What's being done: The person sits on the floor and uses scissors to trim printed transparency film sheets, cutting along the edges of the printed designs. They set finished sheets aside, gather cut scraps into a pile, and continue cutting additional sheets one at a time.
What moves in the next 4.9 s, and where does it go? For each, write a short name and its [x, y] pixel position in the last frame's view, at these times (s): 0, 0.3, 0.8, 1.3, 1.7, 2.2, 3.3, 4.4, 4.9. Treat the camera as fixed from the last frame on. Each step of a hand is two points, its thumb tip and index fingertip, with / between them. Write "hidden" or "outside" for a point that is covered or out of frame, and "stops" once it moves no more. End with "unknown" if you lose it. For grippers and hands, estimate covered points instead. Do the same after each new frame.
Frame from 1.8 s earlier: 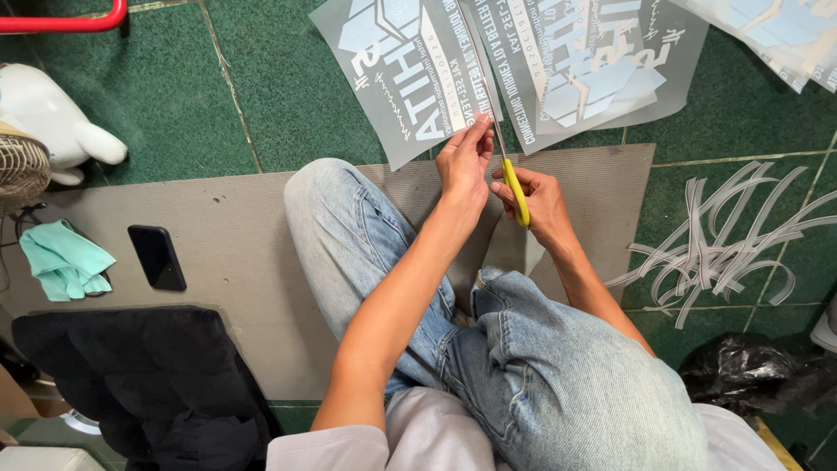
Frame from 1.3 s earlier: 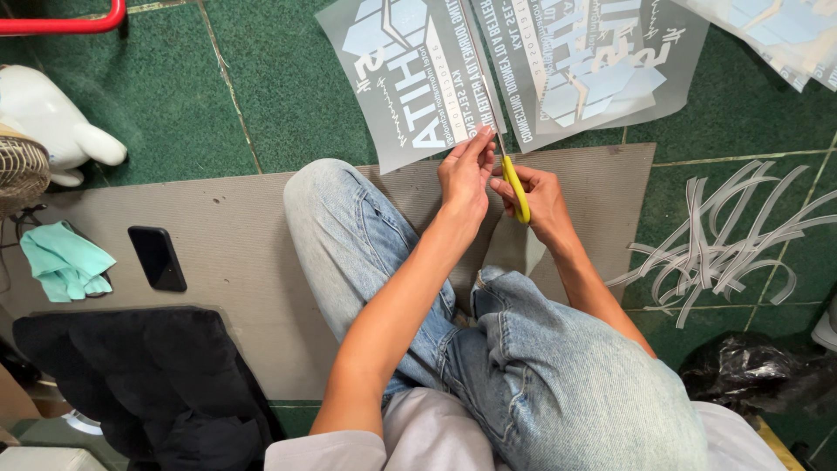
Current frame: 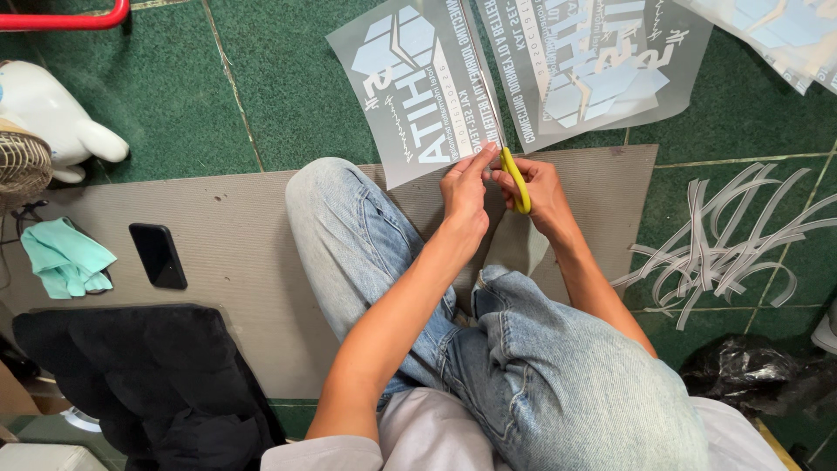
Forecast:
yellow-handled scissors: [507, 157] [506, 155] [507, 152] [507, 150] [507, 147] [507, 143] [508, 137] [507, 129] [506, 129]
film sheet with ATIH logo: [416, 86] [416, 87] [420, 90] [419, 94] [421, 101] [423, 108] [427, 115] [432, 124] [432, 124]
left hand: [490, 150]/[493, 148] [490, 151]/[492, 152] [495, 157]/[495, 156] [493, 160]/[494, 159] [496, 165]/[496, 164] [498, 170]/[499, 168] [501, 178]/[502, 174] [505, 190]/[506, 185] [505, 190]/[506, 185]
right hand: [495, 172]/[491, 174] [494, 170]/[491, 175] [496, 167]/[497, 177] [497, 166]/[497, 176] [498, 165]/[496, 171] [500, 163]/[494, 165] [502, 154]/[496, 155] [501, 146]/[495, 150] [500, 147]/[494, 149]

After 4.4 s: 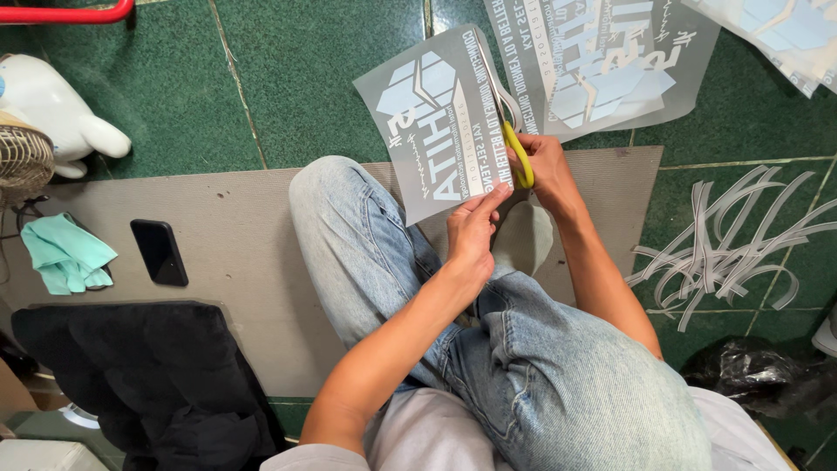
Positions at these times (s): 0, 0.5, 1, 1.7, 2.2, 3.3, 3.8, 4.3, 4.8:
film sheet with ATIH logo: [433, 124] [433, 124] [438, 131] [442, 135] [442, 136] [446, 68] [445, 78] [445, 77] [444, 64]
single thin film strip: hidden hidden [507, 94] [513, 91] [520, 61] [520, 61] [527, 35] [596, 64] [676, 212]
left hand: [505, 190]/[507, 186] [505, 191]/[506, 186] [508, 197]/[509, 193] [511, 203]/[513, 199] [509, 206]/[511, 201] [473, 111]/[484, 121] [477, 125]/[489, 140] [473, 125]/[485, 140] [473, 117]/[480, 122]
right hand: [502, 147]/[496, 150] [501, 148]/[495, 149] [501, 143]/[496, 148] [502, 140]/[496, 141] [501, 135]/[495, 135] [590, 168]/[596, 166] [502, 75]/[490, 32] [589, 59]/[593, 33] [673, 212]/[700, 195]

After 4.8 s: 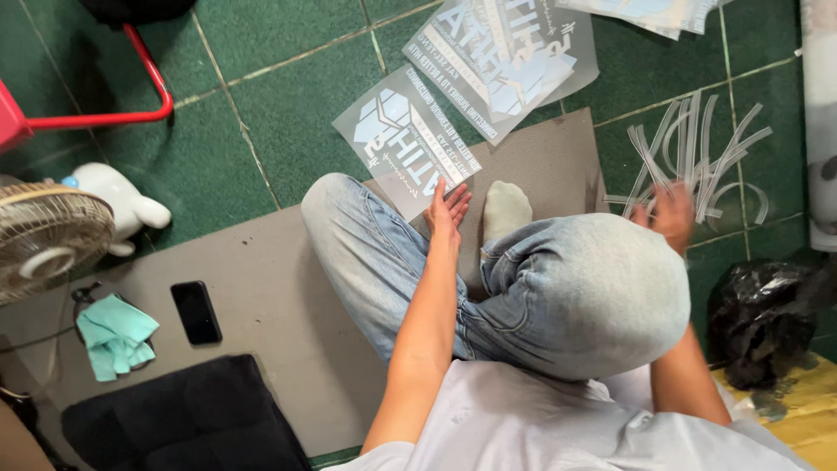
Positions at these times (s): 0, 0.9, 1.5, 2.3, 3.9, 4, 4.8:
film sheet with ATIH logo: [407, 141] [420, 106] [480, 64] [484, 67] [524, 53] [525, 51] [590, 25]
stack of printed film sheets: [500, 59] [500, 59] [500, 59] [530, 40] [540, 51] [540, 50] [600, 25]
left hand: [440, 175]/[450, 179] [470, 163]/[475, 155] [475, 174]/[480, 176] [469, 179]/[478, 184] [451, 180]/[465, 190] [450, 180]/[465, 190] [439, 178]/[457, 188]
right hand: [638, 207]/[653, 186] [454, 101]/[442, 81] [520, 55]/[519, 54] [513, 93]/[506, 97] [558, 71]/[569, 78] [553, 62]/[559, 66] unknown

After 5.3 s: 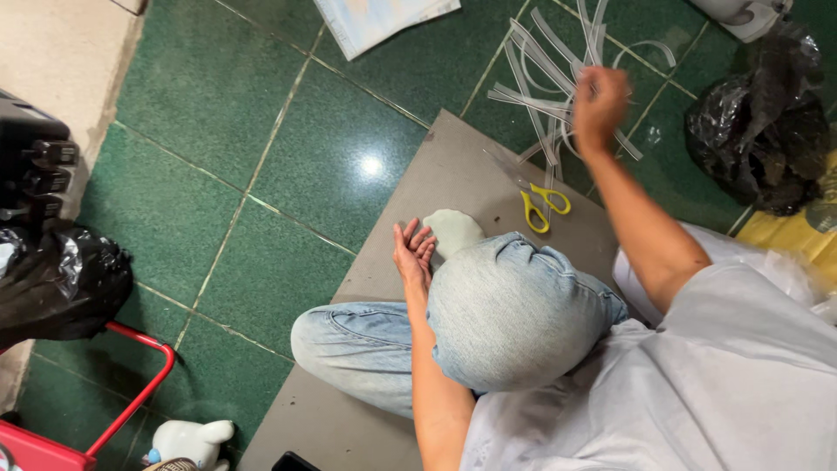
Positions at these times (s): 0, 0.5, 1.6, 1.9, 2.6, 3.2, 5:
bunch of thin film strips: [565, 89] [549, 90] [603, 100] [621, 103] [739, 148] [789, 227] hidden
black bubble wrap bag: [778, 79] [778, 79] [778, 79] [778, 79] hidden hidden [416, 94]
left hand: [392, 224]/[416, 216] [384, 224]/[408, 218] [384, 220]/[407, 215] [382, 218]/[403, 214] [377, 227]/[395, 227] [391, 229]/[408, 229] [365, 145]/[365, 158]
right hand: [574, 50]/[584, 43] [510, 118]/[557, 55] unknown

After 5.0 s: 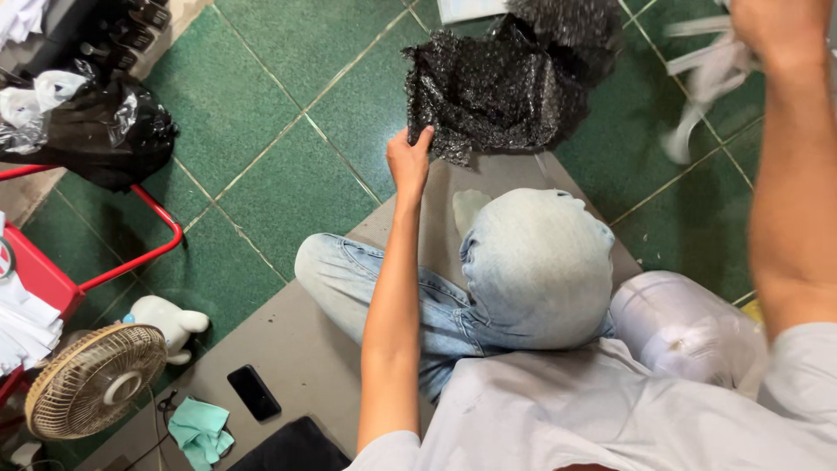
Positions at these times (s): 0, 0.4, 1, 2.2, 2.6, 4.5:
bunch of thin film strips: hidden hidden [504, 114] [747, 264] stops
black bubble wrap bag: [504, 85] [484, 103] [522, 102] [768, 197] [819, 234] [778, 211]
roll of printed film: hidden [795, 66] [795, 66] hidden hidden outside
left hand: [430, 122]/[425, 135] [425, 140]/[420, 150] [443, 148]/[438, 154] [633, 180]/[609, 189] [502, 169]/[512, 156] [375, 221]/[370, 203]

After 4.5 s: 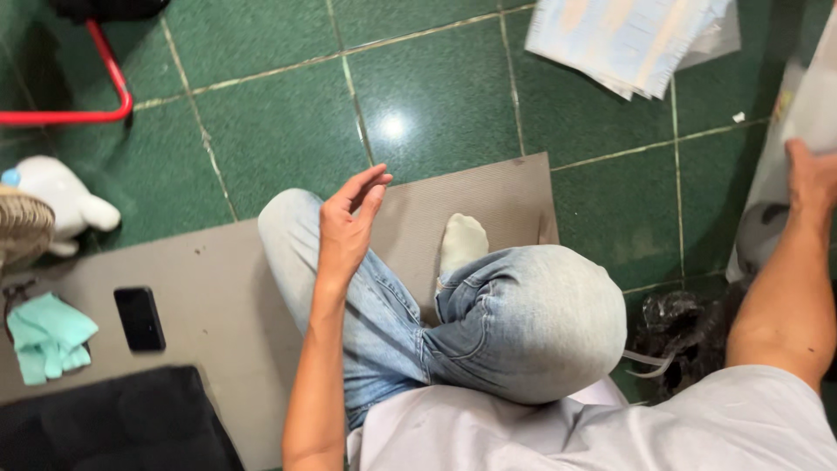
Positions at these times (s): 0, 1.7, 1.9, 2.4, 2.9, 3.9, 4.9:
yellow-handled scissors: [546, 274] [546, 274] [546, 274] [546, 274] [546, 274] [547, 278] [582, 152]
roll of printed film: [791, 164] [355, 159] [356, 159] hidden hidden [273, 101] [273, 101]
left hand: [381, 188]/[383, 168] [392, 170]/[331, 190] [401, 167]/[328, 177] [275, 78]/[218, 62] [432, 173]/[440, 173] [455, 181]/[468, 184] [461, 183]/[477, 183]

